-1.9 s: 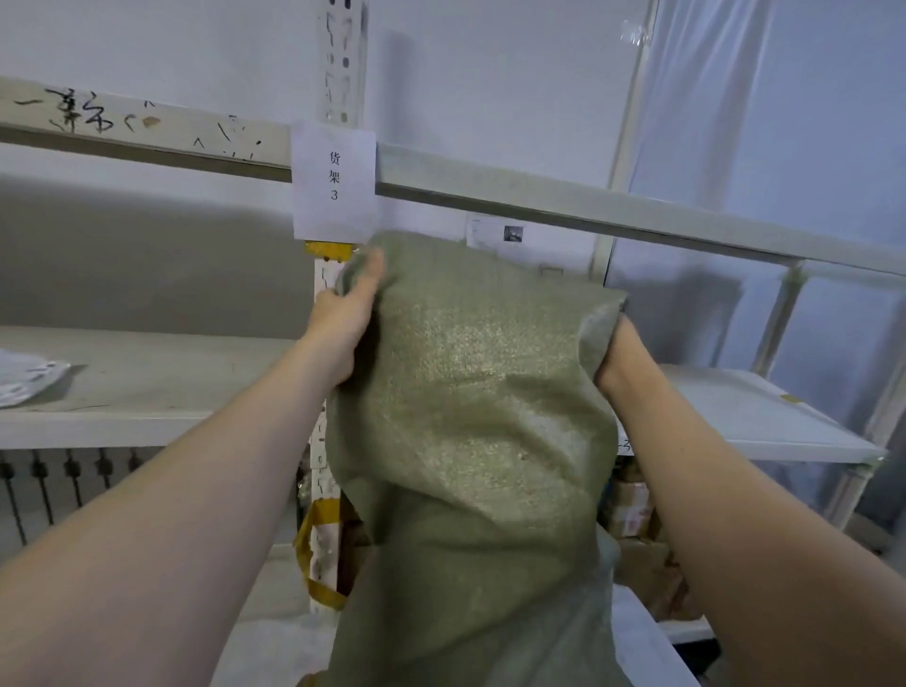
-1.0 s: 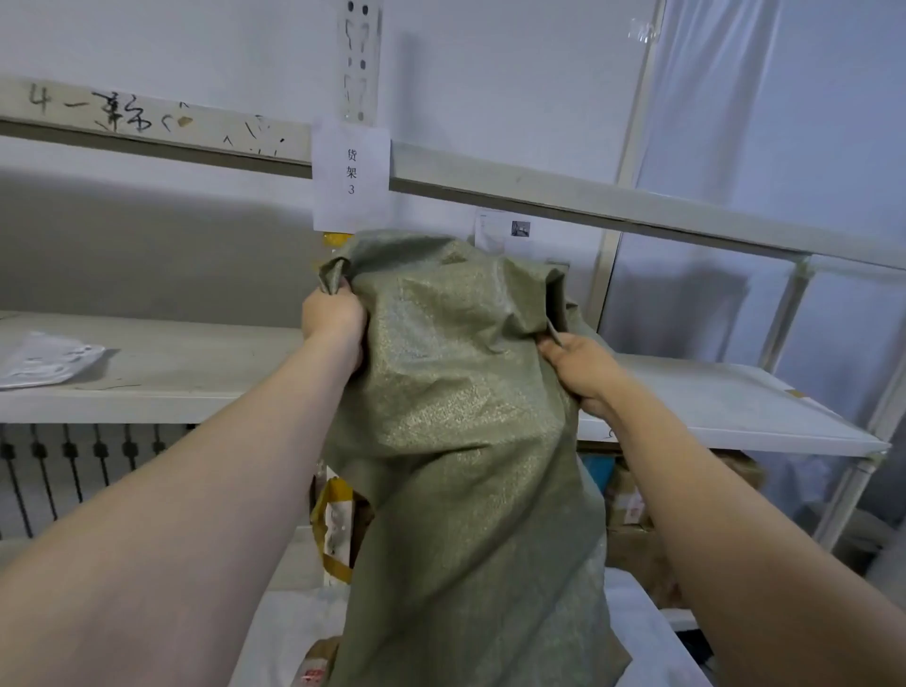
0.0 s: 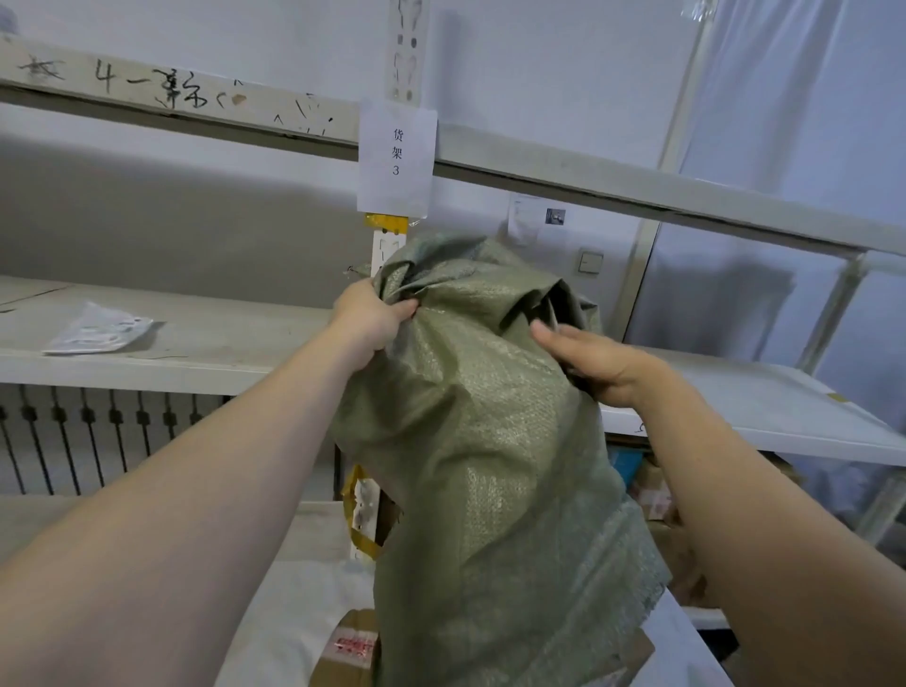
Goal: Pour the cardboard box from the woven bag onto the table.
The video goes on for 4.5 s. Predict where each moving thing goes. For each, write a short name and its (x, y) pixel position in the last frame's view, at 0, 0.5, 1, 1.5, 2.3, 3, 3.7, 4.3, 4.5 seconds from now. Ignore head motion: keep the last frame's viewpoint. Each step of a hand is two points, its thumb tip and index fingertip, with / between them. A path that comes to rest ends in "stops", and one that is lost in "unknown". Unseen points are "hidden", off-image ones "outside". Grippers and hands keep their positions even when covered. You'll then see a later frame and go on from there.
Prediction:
green woven bag: (488, 460) (488, 434) (488, 452) (485, 453) (454, 473) (451, 468) (437, 472) (450, 474) (451, 468)
left hand: (418, 296)/(398, 292) (417, 229)/(407, 228) (436, 276)/(351, 269) (384, 284)/(352, 290) (376, 276)/(381, 289) (410, 300)/(403, 304) (386, 352)/(403, 351) (435, 368)/(435, 385) (419, 374)/(424, 381)
right hand: (524, 327)/(519, 345) (533, 282)/(520, 284) (559, 314)/(556, 327) (476, 352)/(486, 365) (496, 360)/(486, 360) (534, 323)/(532, 334) (526, 334)/(507, 345) (569, 352)/(552, 362) (554, 350)/(543, 350)

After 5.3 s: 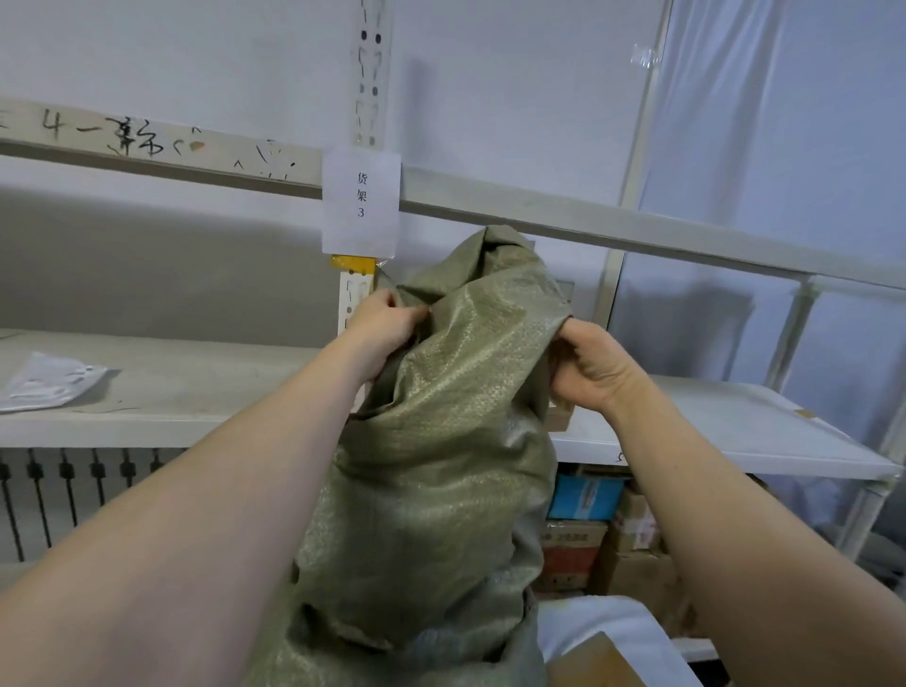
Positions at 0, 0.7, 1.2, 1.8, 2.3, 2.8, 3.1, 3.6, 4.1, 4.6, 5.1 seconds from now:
green woven bag: (439, 467) (447, 456) (453, 400) (438, 418) (458, 387) (464, 406) (476, 388) (487, 362) (467, 400) (477, 384) (480, 373)
left hand: (430, 296)/(416, 304) (475, 277)/(432, 268) (490, 241)/(465, 234) (432, 199)/(447, 205) (462, 253)/(408, 249) (453, 256)/(422, 278) (440, 249)/(423, 250) (436, 190)/(424, 194) (424, 206)/(422, 222) (470, 294)/(418, 276) (432, 208)/(423, 218)
right hand: (528, 330)/(522, 324) (547, 284)/(547, 271) (549, 206)/(536, 204) (481, 324)/(478, 332) (549, 231)/(537, 243) (538, 274)/(524, 292) (571, 271)/(562, 283) (580, 254)/(571, 270) (490, 349)/(503, 351) (554, 271)/(547, 282) (531, 277)/(553, 309)

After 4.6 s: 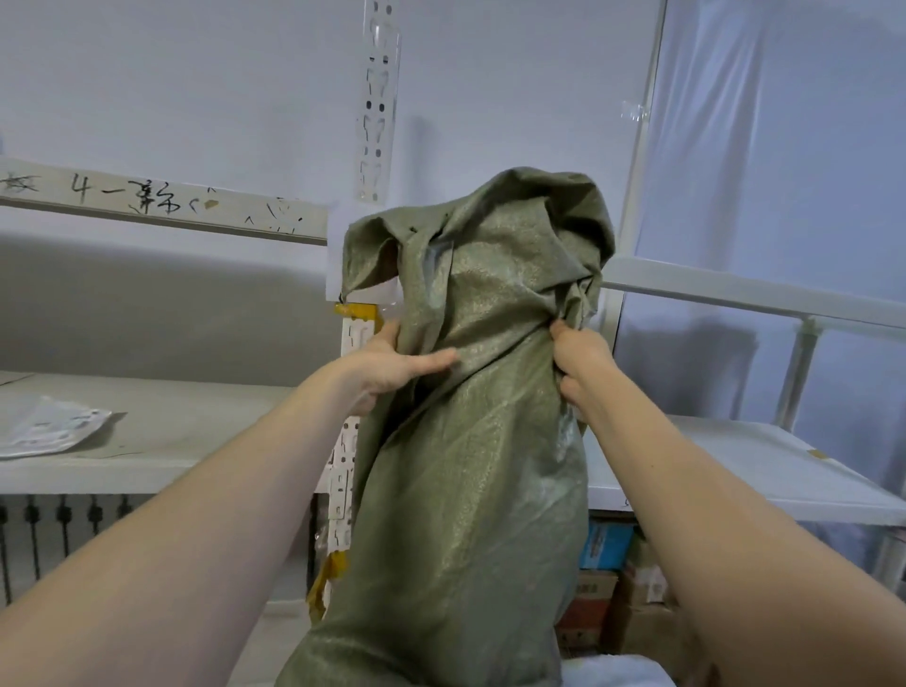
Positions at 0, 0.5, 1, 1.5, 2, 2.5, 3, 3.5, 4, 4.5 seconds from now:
green woven bag: (474, 432) (478, 420) (488, 409) (488, 370) (479, 417) (472, 400) (481, 410) (495, 414) (468, 437) (448, 391)
left hand: (465, 345)/(417, 324) (429, 262)/(422, 270) (458, 262)/(431, 280) (424, 244)/(415, 250) (411, 307)/(400, 316) (423, 296)/(407, 305) (415, 322)/(391, 328) (445, 320)/(415, 328) (411, 374)/(392, 398) (382, 301)/(362, 329)
right hand: (549, 319)/(543, 329) (526, 326)/(550, 355) (557, 327)/(567, 353) (576, 271)/(569, 297) (529, 367)/(530, 382) (556, 356)/(554, 378) (548, 370)/(562, 394) (569, 364)/(561, 378) (503, 463)/(515, 455) (523, 364)/(518, 381)

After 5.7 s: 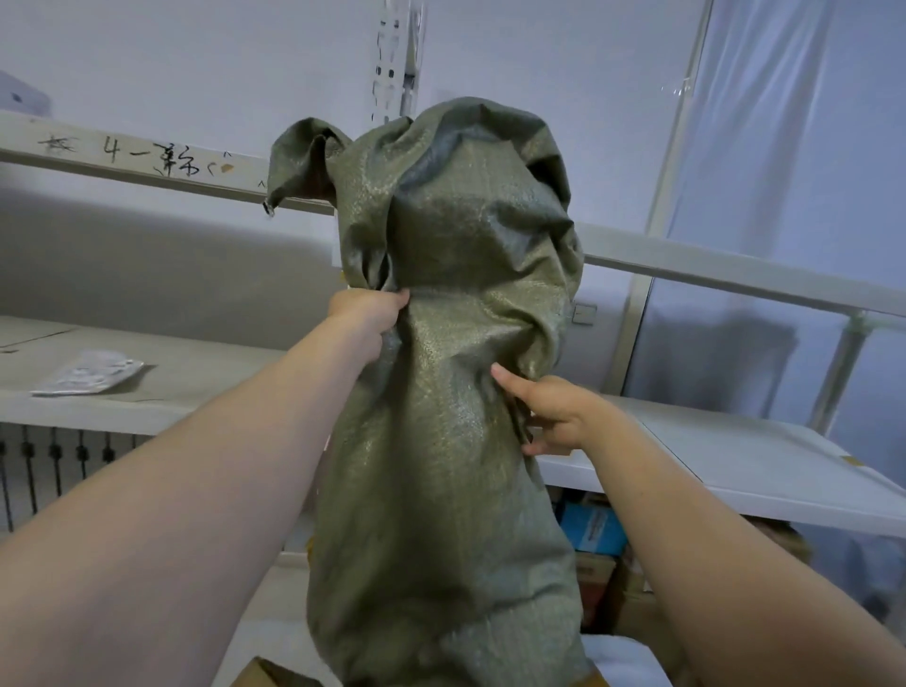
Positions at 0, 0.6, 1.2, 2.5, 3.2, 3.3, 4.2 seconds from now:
green woven bag: (446, 390) (450, 359) (458, 382) (480, 368) (489, 361) (486, 367) (455, 447)
left hand: (414, 281)/(381, 303) (444, 229)/(410, 245) (469, 312)/(432, 315) (420, 306)/(416, 311) (476, 304)/(436, 301) (479, 343)/(442, 323) (392, 341)/(386, 342)
right hand: (482, 372)/(505, 387) (530, 297)/(513, 305) (534, 329)/(528, 338) (510, 321)/(519, 357) (519, 332)/(504, 347) (525, 337)/(508, 346) (514, 359)/(543, 342)

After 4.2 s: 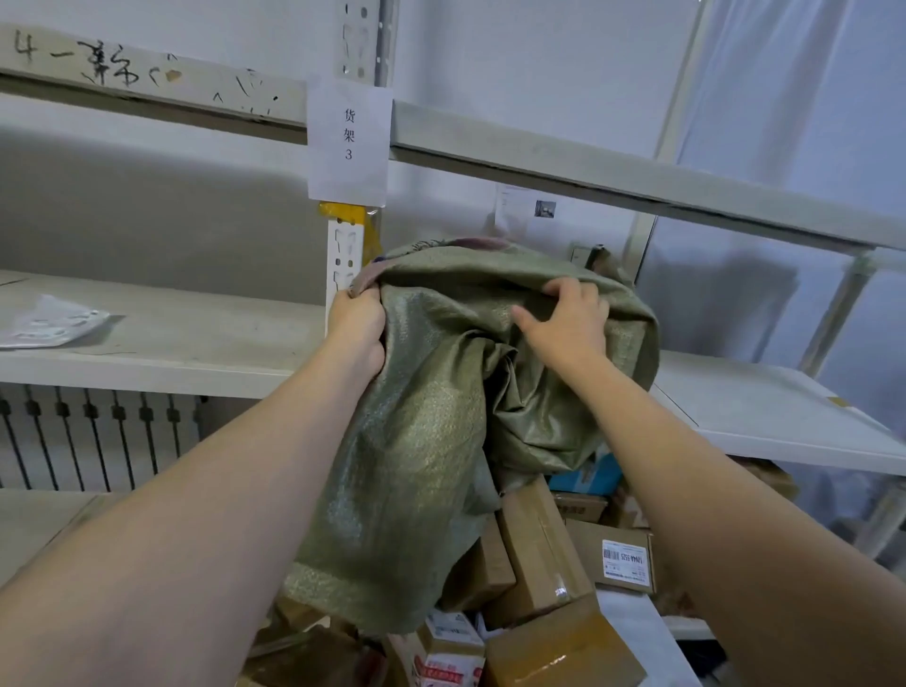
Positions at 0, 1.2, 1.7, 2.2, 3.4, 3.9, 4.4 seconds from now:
green woven bag: (453, 397) (458, 354) (467, 351) (425, 338) (386, 421) (383, 432) (237, 452)
left hand: (381, 283)/(375, 284) (330, 327)/(361, 311) (380, 353)/(395, 378) (325, 340)/(334, 345) (356, 422)/(381, 436) (334, 380)/(331, 424) (172, 459)/(151, 468)
right hand: (517, 302)/(548, 282) (488, 377)/(494, 347) (493, 357)/(486, 344) (450, 363)/(456, 388) (392, 426)/(406, 389) (380, 435)/(399, 407) (247, 417)/(248, 446)

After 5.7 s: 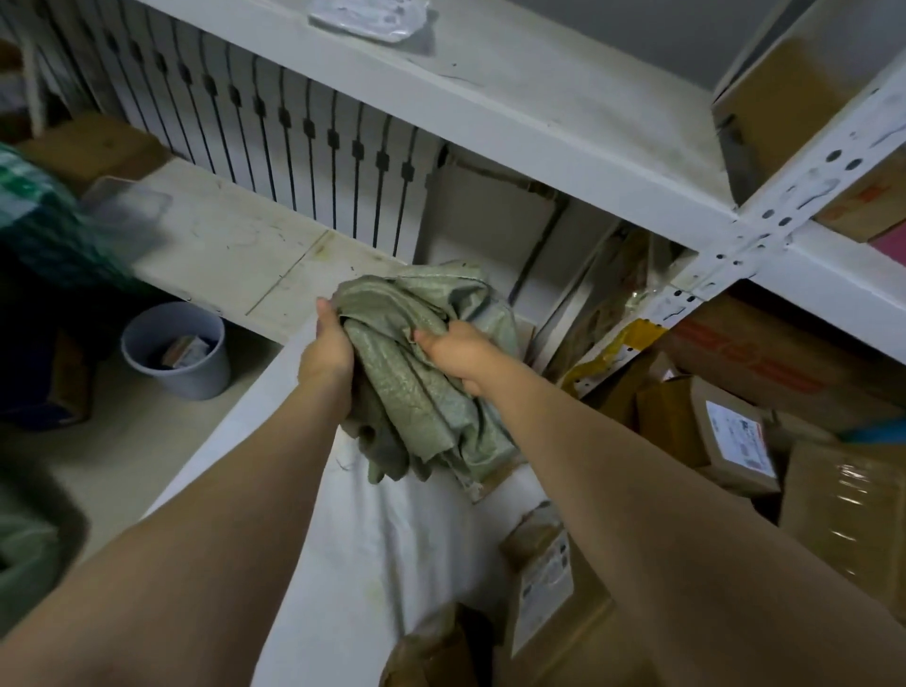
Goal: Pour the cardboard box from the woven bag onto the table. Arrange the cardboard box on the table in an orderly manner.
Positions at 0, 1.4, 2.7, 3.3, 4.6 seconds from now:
green woven bag: (425, 368) (402, 359) (401, 372) stops
small brown box with white barcode label: (566, 609) (566, 609) (566, 624) (586, 611) (244, 499)
left hand: (325, 286)/(354, 330) (322, 359)/(289, 351) (586, 615)/(552, 628) (603, 573)/(558, 577) (216, 493)/(190, 453)
right hand: (413, 322)/(430, 329) (395, 356)/(421, 353) (661, 580)/(669, 610) (686, 555)/(661, 586) (256, 543)/(263, 503)

